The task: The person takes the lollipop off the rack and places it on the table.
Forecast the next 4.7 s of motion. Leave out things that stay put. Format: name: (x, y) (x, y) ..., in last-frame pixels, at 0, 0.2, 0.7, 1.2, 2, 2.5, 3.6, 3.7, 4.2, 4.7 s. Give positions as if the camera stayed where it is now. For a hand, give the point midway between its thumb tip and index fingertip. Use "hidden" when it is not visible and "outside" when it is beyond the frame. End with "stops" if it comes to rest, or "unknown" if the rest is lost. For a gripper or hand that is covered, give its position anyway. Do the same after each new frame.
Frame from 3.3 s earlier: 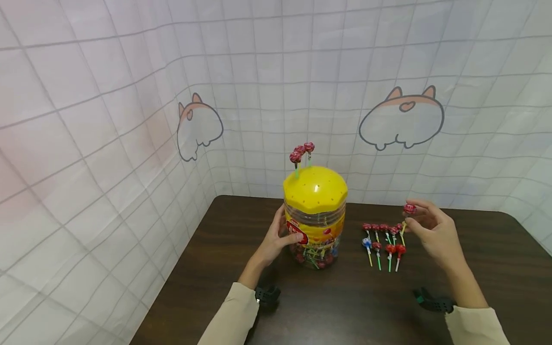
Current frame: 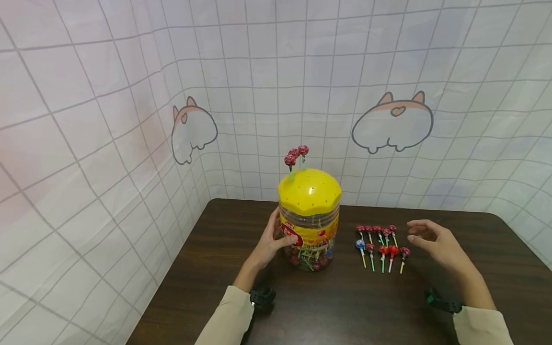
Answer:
red lollipop with pale green stick: (304, 151) (304, 151) (304, 151) (304, 151) (313, 139) (337, 152) (380, 201) (384, 202) (406, 208) (415, 219)
right hand: (401, 228) (394, 218) (342, 195) (308, 156) (308, 140) (331, 153) (372, 200) (375, 201) (395, 208) (404, 218)

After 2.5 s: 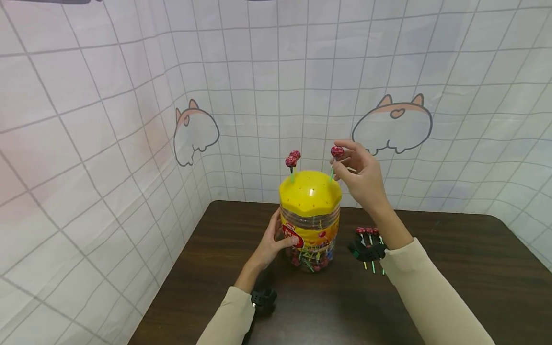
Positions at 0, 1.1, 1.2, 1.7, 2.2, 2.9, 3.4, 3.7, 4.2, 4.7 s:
red lollipop with pale green stick: (337, 153) (380, 202) (384, 203) (406, 209) (415, 220) (414, 228) (410, 230) (408, 231) (406, 231) (404, 232)
right hand: (331, 154) (371, 201) (375, 202) (395, 209) (404, 219) (403, 226) (401, 230) (400, 230) stops

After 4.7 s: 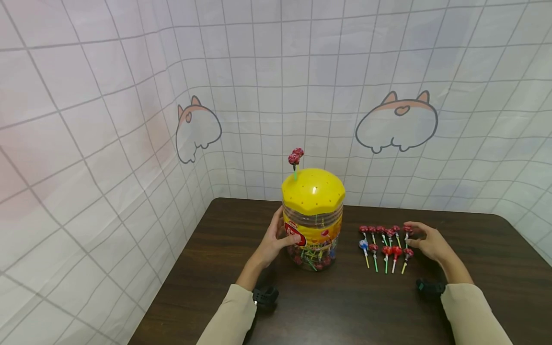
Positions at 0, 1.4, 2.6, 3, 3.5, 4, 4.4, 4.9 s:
red lollipop with green stick: (293, 161) (293, 161) (296, 155) (313, 156) (344, 172) (375, 195) (401, 206) (418, 212)
right hand: (399, 231) (341, 174) (294, 156) (310, 156) (340, 173) (367, 194) (391, 203) (407, 209)

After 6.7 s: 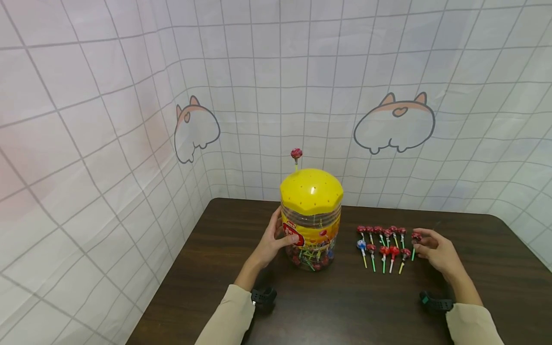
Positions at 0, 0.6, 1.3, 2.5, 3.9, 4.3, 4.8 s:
red lollipop with yellow stick: (296, 154) (296, 154) (296, 154) (296, 154) (296, 153) (305, 143) (320, 149)
right hand: (407, 236) (408, 234) (406, 235) (354, 180) (293, 155) (301, 145) (314, 151)

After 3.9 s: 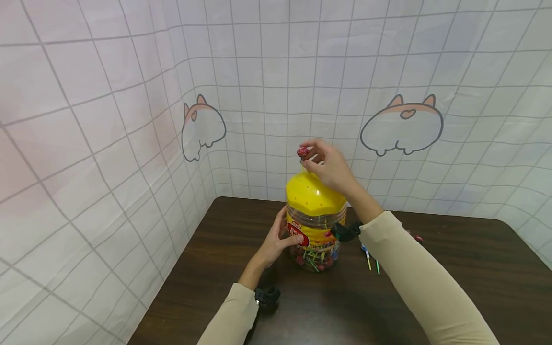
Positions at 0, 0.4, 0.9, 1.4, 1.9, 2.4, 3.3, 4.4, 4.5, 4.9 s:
red lollipop with yellow stick: (303, 153) (312, 144) (326, 149) (345, 160) (386, 186) (420, 224) (426, 254) (421, 256) stops
right hand: (299, 155) (308, 146) (321, 152) (339, 162) (378, 186) (408, 222) (417, 251) (413, 254) stops

